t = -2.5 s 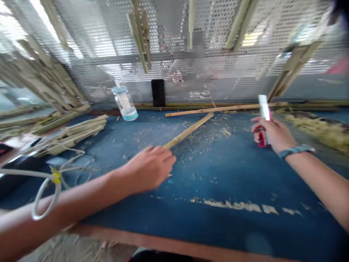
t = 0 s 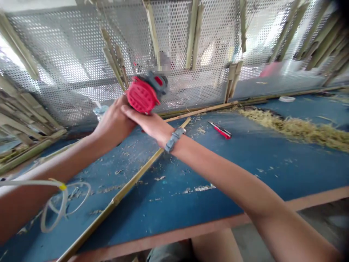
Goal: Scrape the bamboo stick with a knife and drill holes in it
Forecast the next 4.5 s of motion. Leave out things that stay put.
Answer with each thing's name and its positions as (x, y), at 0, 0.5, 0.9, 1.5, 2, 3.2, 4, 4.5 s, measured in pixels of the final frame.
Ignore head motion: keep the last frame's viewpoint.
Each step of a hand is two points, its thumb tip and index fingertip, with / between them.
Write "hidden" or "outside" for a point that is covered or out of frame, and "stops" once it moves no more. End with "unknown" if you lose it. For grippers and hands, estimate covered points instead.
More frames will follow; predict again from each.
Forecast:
long bamboo stick: (136, 178) (136, 178) (145, 157) (150, 146) (140, 121) (134, 115) (137, 117) (139, 116)
red and gray cordless drill: (146, 98) (209, 123) (245, 123) (248, 123) (241, 123) (217, 112) stops
right hand: (114, 110)/(125, 106) (195, 136)/(197, 124) (238, 129)/(223, 120) (240, 132)/(229, 118) (231, 127)/(228, 123) (209, 115)/(209, 113) stops

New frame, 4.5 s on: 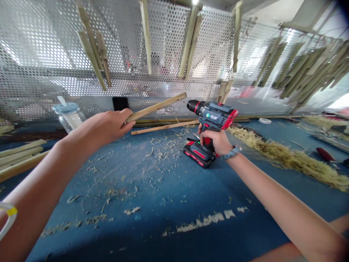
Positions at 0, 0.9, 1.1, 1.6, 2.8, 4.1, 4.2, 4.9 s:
long bamboo stick: (116, 124) (116, 122) (111, 121) (116, 124) (119, 124) (112, 121) (112, 121) (107, 121)
left hand: (133, 122)/(128, 120) (133, 119)/(125, 119) (129, 118)/(122, 118) (132, 121)/(125, 120) (136, 122)/(125, 124) (127, 121)/(120, 120) (126, 121)/(120, 120) (122, 121)/(115, 121)
right hand: (200, 134)/(200, 132) (194, 137)/(196, 134) (194, 138)/(195, 134) (199, 137)/(199, 131) (198, 138)/(200, 133) (205, 138)/(200, 131) stops

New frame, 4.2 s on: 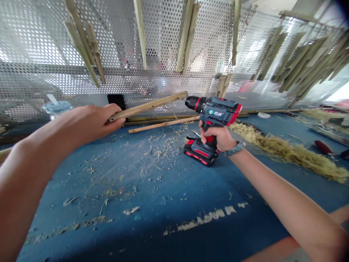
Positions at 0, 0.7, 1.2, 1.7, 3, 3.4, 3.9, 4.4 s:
long bamboo stick: (106, 119) (101, 119) (99, 118) (87, 118) (97, 119) (96, 120) (96, 119) (93, 117)
left hand: (121, 119)/(115, 118) (117, 119)/(109, 119) (115, 119)/(107, 120) (118, 125)/(111, 118) (114, 123)/(102, 124) (114, 123)/(105, 123) (114, 122)/(103, 123) (111, 119)/(103, 118)
right hand: (204, 134)/(200, 128) (203, 133)/(202, 128) (202, 133)/(201, 130) (201, 137)/(200, 133) (199, 136)/(200, 133) (202, 136)/(201, 132) (201, 137)/(199, 131) (206, 135)/(208, 138)

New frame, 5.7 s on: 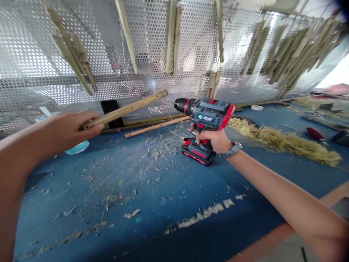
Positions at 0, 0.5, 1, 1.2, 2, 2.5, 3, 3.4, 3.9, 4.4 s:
long bamboo stick: (83, 127) (94, 128) (95, 129) (95, 129) (85, 124) (93, 129) (93, 128) (94, 128) stops
left hand: (102, 128)/(93, 128) (112, 130)/(104, 129) (110, 130)/(101, 130) (112, 131)/(103, 130) (103, 125)/(90, 126) (110, 131)/(99, 130) stops
right hand: (198, 136)/(199, 137) (197, 136)/(199, 137) (198, 135)/(201, 140) (198, 136)/(201, 139) (195, 138)/(193, 132) (197, 137)/(196, 133) (197, 136)/(197, 134) (196, 136)/(196, 133) (194, 137)/(194, 134) (193, 137)/(193, 132)

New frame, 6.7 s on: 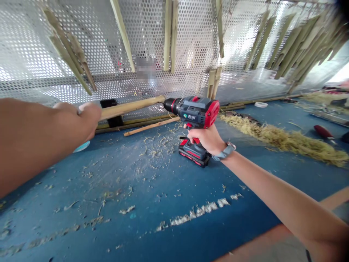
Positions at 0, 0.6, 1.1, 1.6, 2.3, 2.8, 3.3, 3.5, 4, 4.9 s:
long bamboo stick: (85, 117) (39, 139) (53, 123) (106, 125) (108, 124) (109, 124) (105, 123) (110, 124) (108, 124) (99, 124)
red and gray cordless drill: (195, 127) (167, 144) (205, 125) (201, 127) (199, 128) (199, 127) (198, 128) (198, 129) (196, 131) (195, 132)
left hand: (83, 126)/(78, 118) (60, 141)/(46, 142) (81, 117)/(72, 129) (133, 114)/(128, 113) (134, 113)/(129, 113) (134, 116)/(129, 115) (132, 115)/(125, 117) (136, 116)/(128, 117) (134, 116)/(125, 119) (129, 116)/(123, 123)
right hand: (188, 135)/(191, 133) (172, 151)/(171, 148) (197, 128)/(196, 125) (194, 133)/(197, 137) (193, 136)/(196, 142) (193, 135)/(192, 133) (190, 136)/(189, 132) (191, 137)/(190, 133) (188, 141)/(191, 137) (184, 140)/(188, 139)

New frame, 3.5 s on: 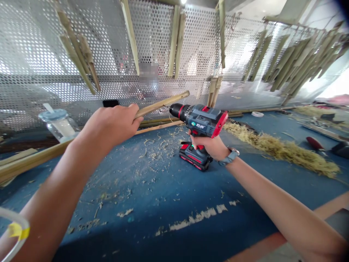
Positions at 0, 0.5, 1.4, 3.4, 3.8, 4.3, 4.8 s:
long bamboo stick: (113, 124) (112, 124) (103, 124) (111, 123) (116, 132) (121, 135) (119, 133)
red and gray cordless drill: (200, 134) (198, 136) (197, 137) (206, 130) (199, 138) (199, 140) (206, 133)
left hand: (140, 118)/(131, 118) (139, 118)/(128, 120) (134, 117)/(126, 124) (138, 117)/(129, 112) (143, 122)/(135, 121) (146, 124)/(140, 121) (145, 123)/(138, 121)
right hand: (193, 141)/(192, 137) (190, 145)/(193, 141) (186, 144)/(190, 143) (195, 139)/(198, 134) (187, 143)/(192, 140) (190, 147)/(202, 145) (196, 136)/(194, 132)

